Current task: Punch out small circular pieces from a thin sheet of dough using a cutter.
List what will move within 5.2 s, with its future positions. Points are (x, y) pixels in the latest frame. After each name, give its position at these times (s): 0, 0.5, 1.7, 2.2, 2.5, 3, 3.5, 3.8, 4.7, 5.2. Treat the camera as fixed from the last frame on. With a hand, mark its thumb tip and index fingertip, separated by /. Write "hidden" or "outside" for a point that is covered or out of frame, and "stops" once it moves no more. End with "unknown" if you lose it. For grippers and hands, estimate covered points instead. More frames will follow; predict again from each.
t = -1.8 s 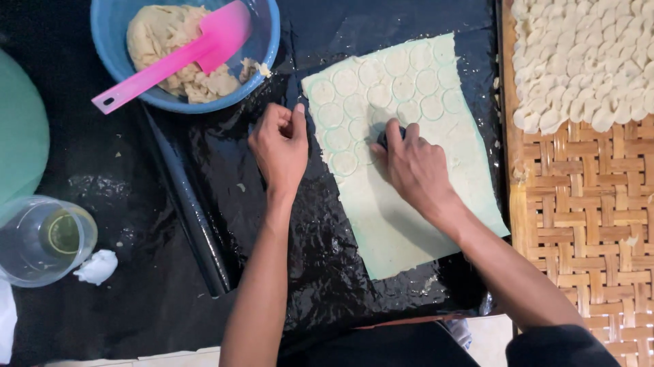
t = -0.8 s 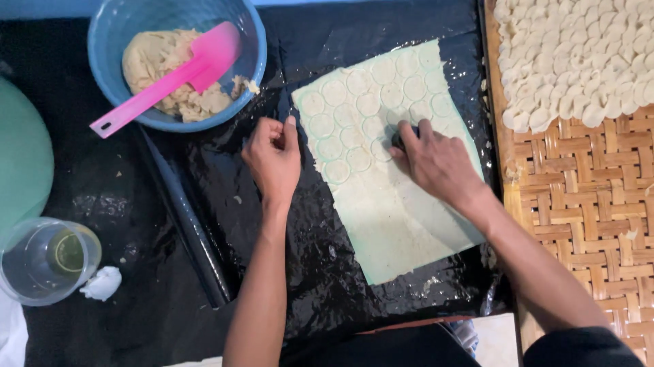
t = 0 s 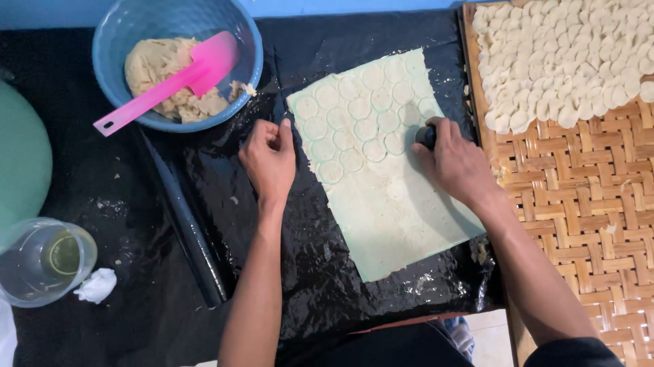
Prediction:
small dark round cutter: (425, 136) (414, 132) (435, 121) (449, 226) (425, 257) (343, 176) (328, 171) (330, 167) (347, 155) (350, 154)
thin rectangular dough sheet: (386, 163) (386, 163) (386, 163) (386, 163) (384, 156) (381, 138) stops
right hand: (417, 144)/(435, 123) (404, 134)/(426, 124) (423, 127)/(448, 121) (435, 227)/(444, 231) (423, 260)/(429, 247) (332, 189)/(349, 160) (315, 182)/(330, 160) (317, 176)/(336, 159) (335, 163)/(353, 151) (337, 165)/(356, 142)

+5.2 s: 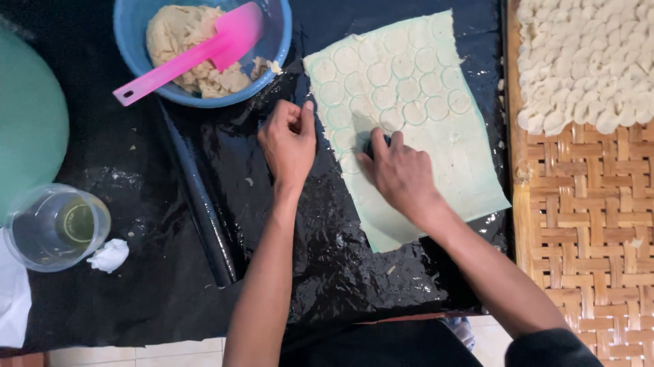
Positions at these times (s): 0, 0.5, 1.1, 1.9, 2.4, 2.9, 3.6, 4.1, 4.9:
small dark round cutter: (374, 147) (405, 132) (400, 132) (402, 131) (424, 131) (424, 129) (456, 129) (445, 125) (497, 115)
right hand: (360, 156)/(381, 135) (394, 139)/(416, 120) (387, 134)/(412, 131) (391, 136)/(410, 133) (411, 141)/(435, 123) (412, 127)/(433, 128) (442, 138)/(466, 118) (431, 124)/(456, 126) (481, 111)/(510, 102)

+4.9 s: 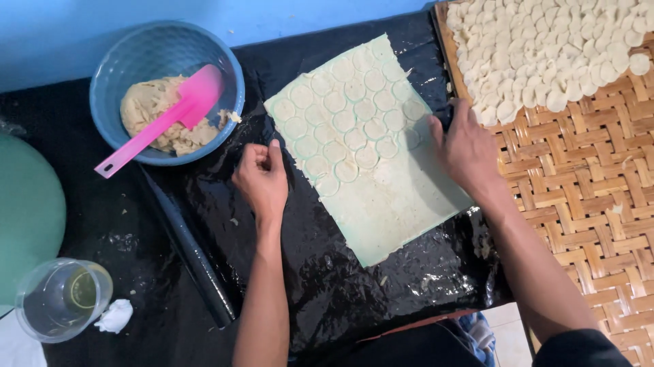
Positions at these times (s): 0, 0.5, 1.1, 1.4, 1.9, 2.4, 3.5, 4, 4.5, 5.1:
small dark round cutter: (447, 118) (427, 121) (421, 124) (456, 144) (405, 245) (338, 182) (311, 170) (318, 190) (316, 188) (328, 209)
thin rectangular dough sheet: (371, 150) (371, 150) (371, 150) (371, 150) (357, 147) (341, 125) stops
right hand: (430, 118)/(456, 104) (413, 122)/(441, 117) (408, 126)/(436, 119) (436, 149)/(458, 145) (398, 245)/(410, 235) (328, 190)/(345, 169) (300, 177)/(319, 162) (305, 206)/(317, 178) (306, 197)/(325, 178) (319, 223)/(335, 196)

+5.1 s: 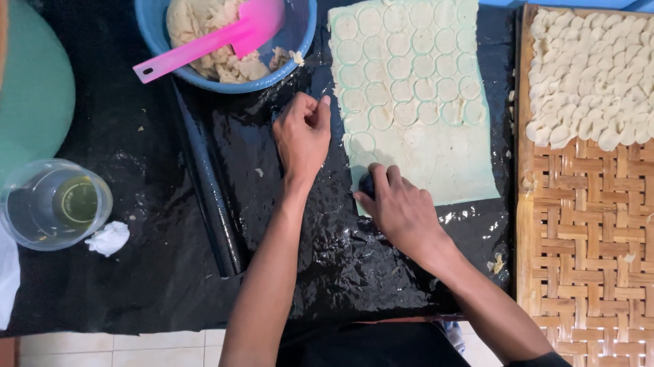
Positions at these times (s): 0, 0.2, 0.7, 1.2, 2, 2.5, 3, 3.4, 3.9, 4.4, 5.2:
small dark round cutter: (368, 185) (366, 183) (369, 181) (383, 135) (387, 134) (389, 158) (386, 159) (404, 157) (390, 182) (393, 179) (408, 128)
right hand: (356, 196)/(378, 173) (351, 194)/(379, 180) (358, 189)/(382, 167) (367, 141)/(393, 126) (375, 141)/(397, 123) (372, 161)/(400, 152) (372, 166)/(395, 149) (392, 160)/(413, 150) (382, 186)/(406, 179) (383, 185)/(407, 172) (393, 132)/(421, 126)

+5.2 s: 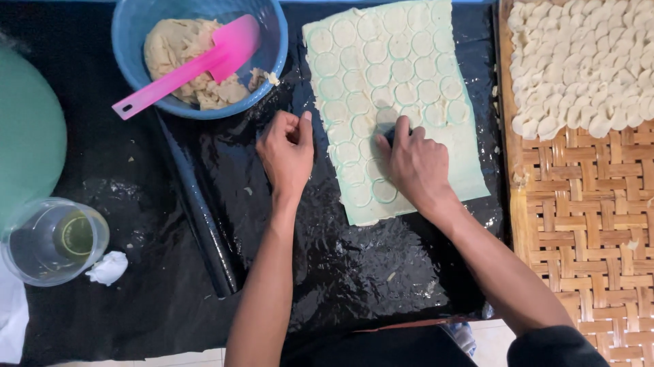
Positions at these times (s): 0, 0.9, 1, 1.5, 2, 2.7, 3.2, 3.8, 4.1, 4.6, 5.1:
small dark round cutter: (393, 137) (412, 150) (407, 163) (399, 161) (403, 156) (405, 185) (414, 179) (417, 132) (413, 133) (415, 133) (423, 157)
right hand: (378, 142)/(406, 133) (398, 156)/(420, 140) (396, 168)/(417, 148) (384, 173)/(404, 153) (392, 163)/(418, 152) (394, 195)/(411, 174) (402, 185)/(422, 173) (403, 143)/(425, 128) (401, 139)/(426, 131) (402, 136)/(428, 128) (407, 163)/(433, 153)

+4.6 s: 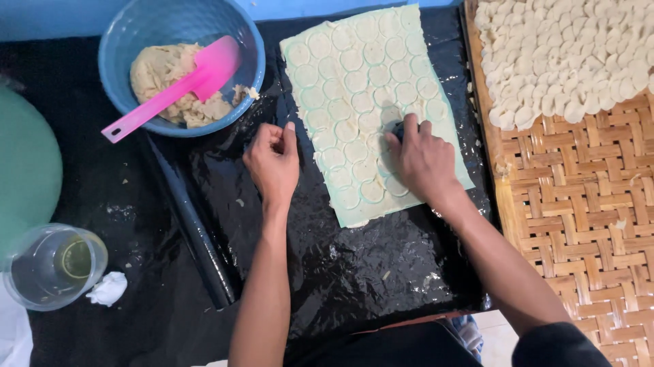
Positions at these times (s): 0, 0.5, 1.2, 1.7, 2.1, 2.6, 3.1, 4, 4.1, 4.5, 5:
small dark round cutter: (401, 133) (412, 155) (422, 150) (422, 176) (420, 176) (439, 141) (428, 129) (441, 150) (439, 148) (434, 147) (451, 173)
right hand: (388, 136)/(413, 126) (396, 162)/(421, 150) (409, 153)/(430, 145) (406, 184)/(433, 174) (408, 182)/(435, 171) (427, 148)/(452, 134) (416, 129)/(444, 126) (427, 157)/(450, 140) (423, 155)/(449, 147) (423, 149)/(449, 145) (441, 178)/(462, 166)

